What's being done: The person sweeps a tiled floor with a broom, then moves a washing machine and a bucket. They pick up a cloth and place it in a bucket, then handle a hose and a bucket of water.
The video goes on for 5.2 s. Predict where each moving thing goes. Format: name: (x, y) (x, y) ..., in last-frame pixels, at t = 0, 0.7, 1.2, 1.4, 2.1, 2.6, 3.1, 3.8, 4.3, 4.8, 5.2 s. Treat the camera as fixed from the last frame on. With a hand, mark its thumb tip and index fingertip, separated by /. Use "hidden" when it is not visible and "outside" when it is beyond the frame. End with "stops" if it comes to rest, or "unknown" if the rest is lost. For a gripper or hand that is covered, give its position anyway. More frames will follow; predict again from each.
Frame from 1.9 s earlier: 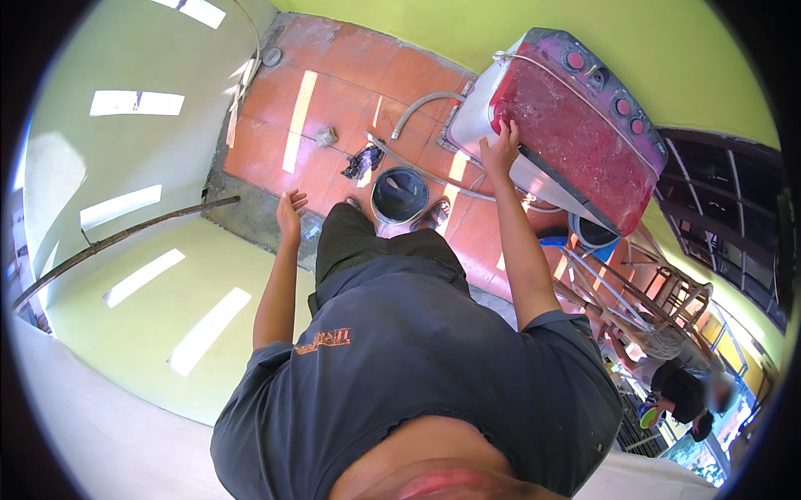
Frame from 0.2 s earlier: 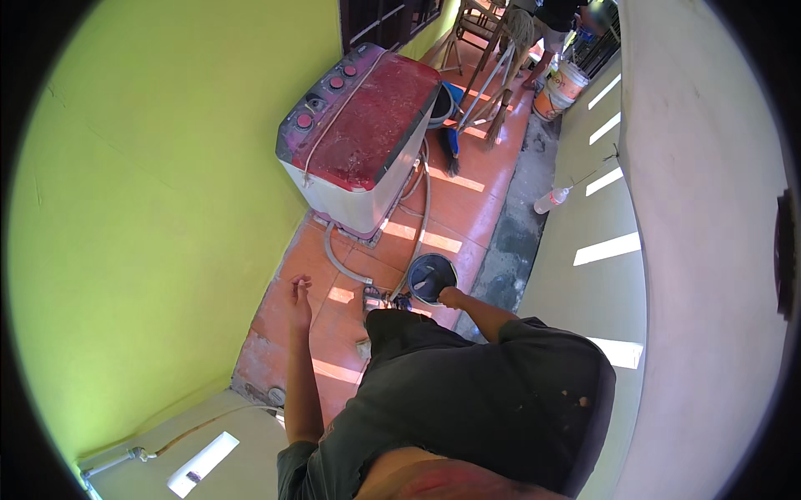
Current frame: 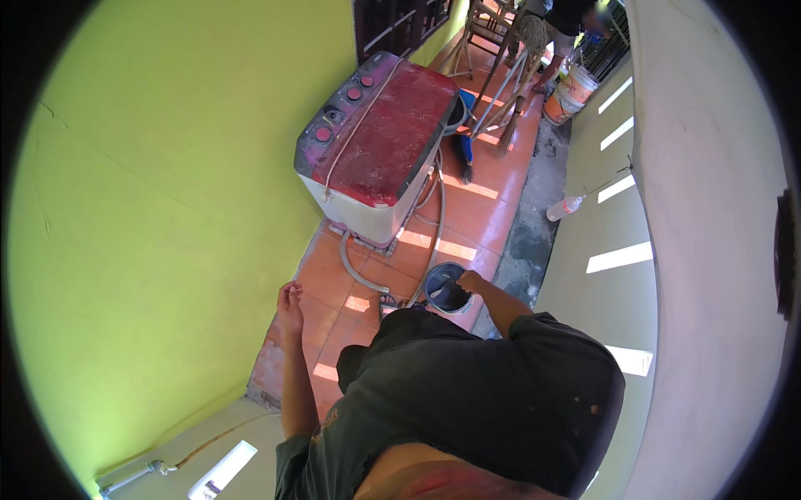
left hand: (293, 286)/(295, 280) (298, 150)/(285, 146) (315, 141)/(314, 141) (314, 139)/(314, 138) (311, 141)/(312, 142) (312, 143)/(311, 142) (308, 151)/(308, 152) (286, 162)/(287, 168) (293, 143)/(293, 152) (295, 152)/(293, 160) (296, 149)/(294, 158)
right hand: (454, 281)/(458, 284) (410, 203)/(426, 206) (411, 171)/(423, 179) (413, 171)/(423, 180) (410, 172)/(422, 181) (414, 171)/(427, 181) (469, 125)/(475, 134) (449, 80)/(446, 82) (466, 87)/(458, 93) (450, 75)/(444, 80) (447, 72)/(447, 77)

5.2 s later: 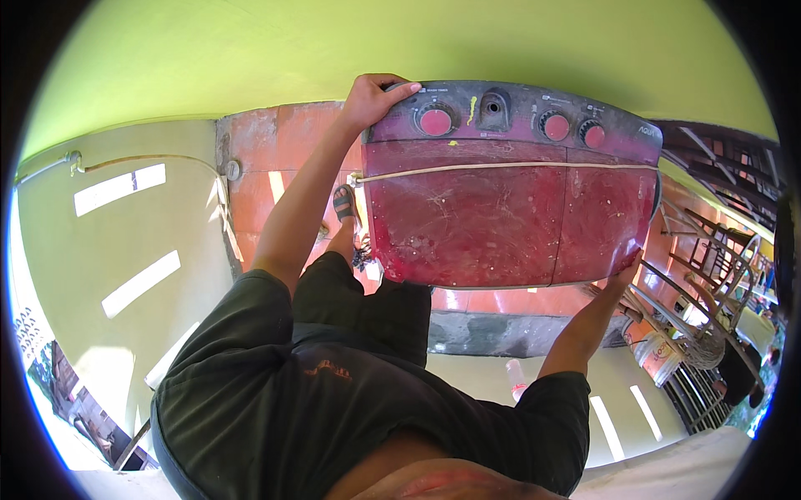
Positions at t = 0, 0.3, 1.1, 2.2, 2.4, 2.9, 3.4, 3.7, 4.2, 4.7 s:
red and white twin-tub washing machine: (507, 190) (497, 190) (493, 190) (491, 190) (490, 189) (495, 192) (505, 186) (510, 181) (502, 186) (499, 194)
left hand: (417, 89)/(409, 88) (432, 75)/(426, 71) (448, 77)/(433, 73) (432, 77)/(414, 71) (439, 73)/(422, 67) (426, 70)/(415, 70) (413, 68)/(402, 70) (394, 78)/(388, 79) (407, 64)/(397, 69) (404, 64)/(395, 67)
right hand: (643, 251)/(635, 253) (630, 274)/(624, 263) (628, 290)/(622, 279) (637, 273)/(630, 263) (629, 279)/(624, 267) (625, 278)/(618, 265) (620, 269)/(615, 257) (629, 252)/(623, 241) (614, 270)/(608, 260) (610, 278)/(605, 264)

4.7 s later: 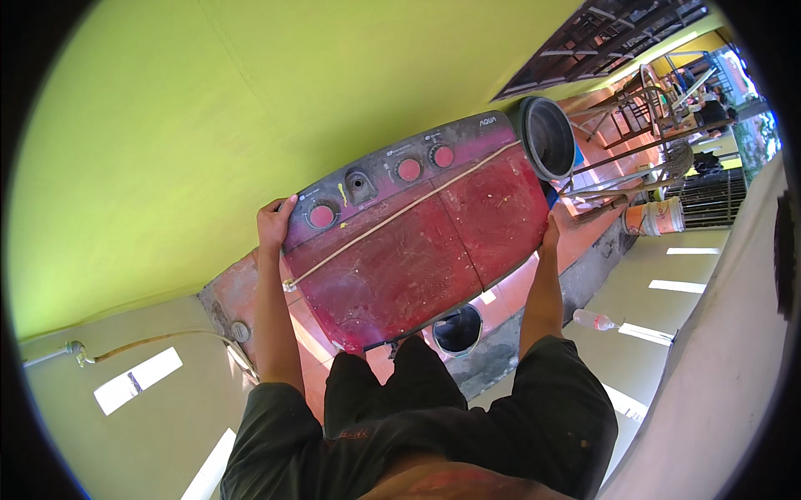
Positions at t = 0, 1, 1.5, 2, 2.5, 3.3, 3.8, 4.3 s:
red and white twin-tub washing machine: (416, 231) (405, 222) (404, 227) (393, 233) (386, 241) (372, 241) (351, 245) (349, 246)
left hand: (292, 197)/(290, 202) (270, 215)/(271, 222) (259, 201)/(262, 211) (262, 206)/(260, 211) (268, 213)/(262, 217) (261, 211)/(258, 212) (233, 227)/(231, 233) (225, 211)/(225, 215)
right hand: (550, 211)/(539, 206) (528, 182)/(520, 185) (524, 210)/(516, 211) (532, 206)/(524, 204) (533, 193)/(523, 190) (537, 197)/(527, 195) (509, 183)/(499, 182) (501, 226)/(492, 225)

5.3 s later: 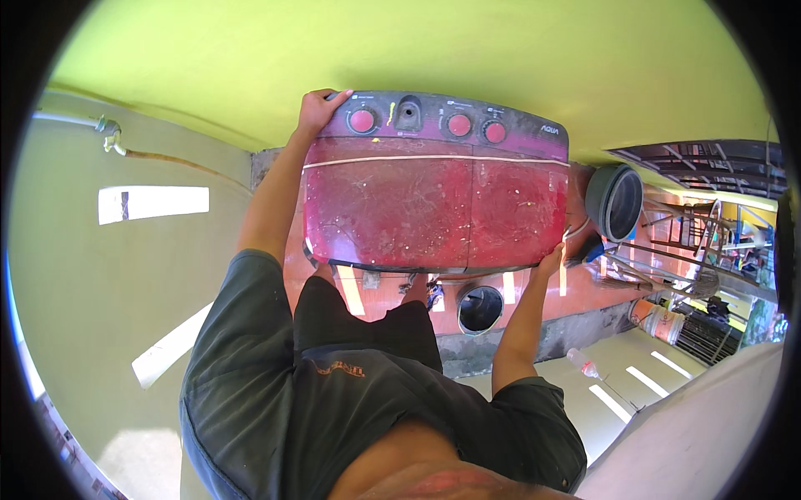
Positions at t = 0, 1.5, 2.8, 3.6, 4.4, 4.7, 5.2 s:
red and white twin-tub washing machine: (436, 187) (434, 190) (433, 183) (433, 184) (414, 211) stops
left hand: (350, 91)/(340, 98) (339, 106)/(332, 107) (339, 96)/(332, 98) (339, 98)/(329, 98) (229, 297)/(237, 292) (216, 291)/(224, 288) (225, 288)/(235, 286)
right hand: (564, 243)/(556, 237) (561, 205)/(563, 213) (558, 211)/(560, 220) (558, 209)/(559, 219) (552, 264)/(552, 268) (451, 339)/(466, 347) (422, 371)/(440, 380)

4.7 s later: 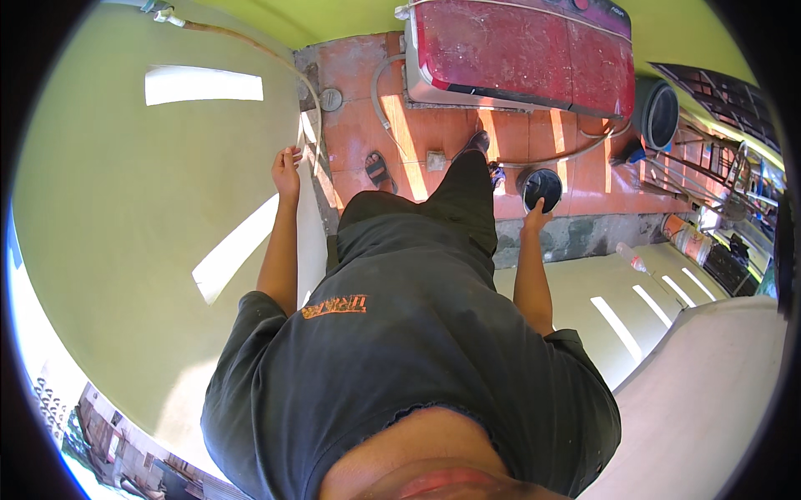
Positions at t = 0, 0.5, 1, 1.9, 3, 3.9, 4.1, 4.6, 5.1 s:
left hand: (287, 149)/(295, 148) (299, 145)/(309, 144) (304, 117)/(316, 115) (335, 127)/(346, 128) (354, 186)/(356, 184) (445, 159)/(448, 150) (464, 177)/(466, 167) (485, 191)/(487, 182) (474, 180)/(474, 172)
right hand: (541, 196)/(550, 210) (513, 233)/(526, 246) (499, 226)/(514, 236) (474, 234)/(480, 235) (518, 218)/(519, 217) (486, 285)/(484, 285) (540, 275)/(539, 272) (543, 266)/(542, 263) (488, 238)/(489, 234)

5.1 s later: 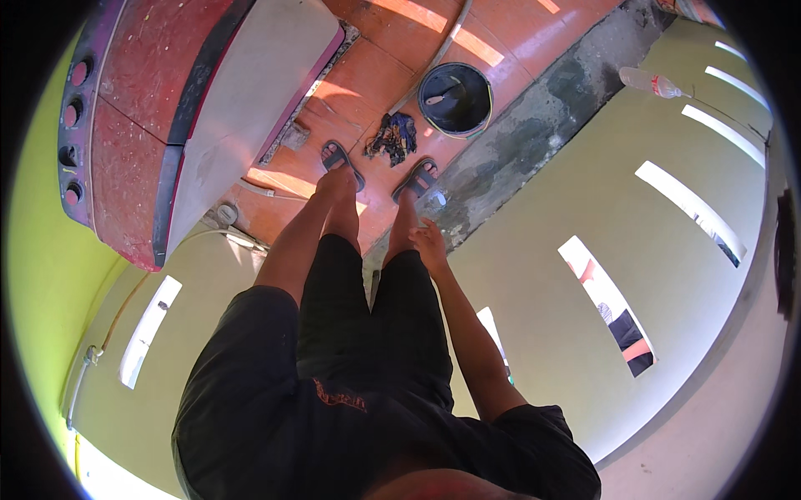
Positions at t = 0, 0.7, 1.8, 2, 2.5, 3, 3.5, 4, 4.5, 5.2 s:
dark patterned cloth: (392, 137) (402, 152) (436, 161) (473, 134) (476, 128) (479, 122) stops
left hand: (353, 181)/(350, 170) (402, 160)/(398, 156) (311, 207)/(316, 179) (294, 210)/(299, 186) (293, 160)/(311, 140) (408, 160)/(457, 148) (346, 174)/(375, 140) (340, 169)/(360, 132) (321, 164)/(346, 131) (287, 203)/(300, 167)
right hand: (414, 232)/(420, 219) (401, 228)/(402, 219) (470, 148)/(471, 150) (492, 118)/(493, 117) (442, 117)/(449, 88) (490, 120)/(486, 108) (549, 148)/(540, 132) (548, 134)/(538, 119) (552, 131)/(542, 117) (536, 107)/(529, 88)

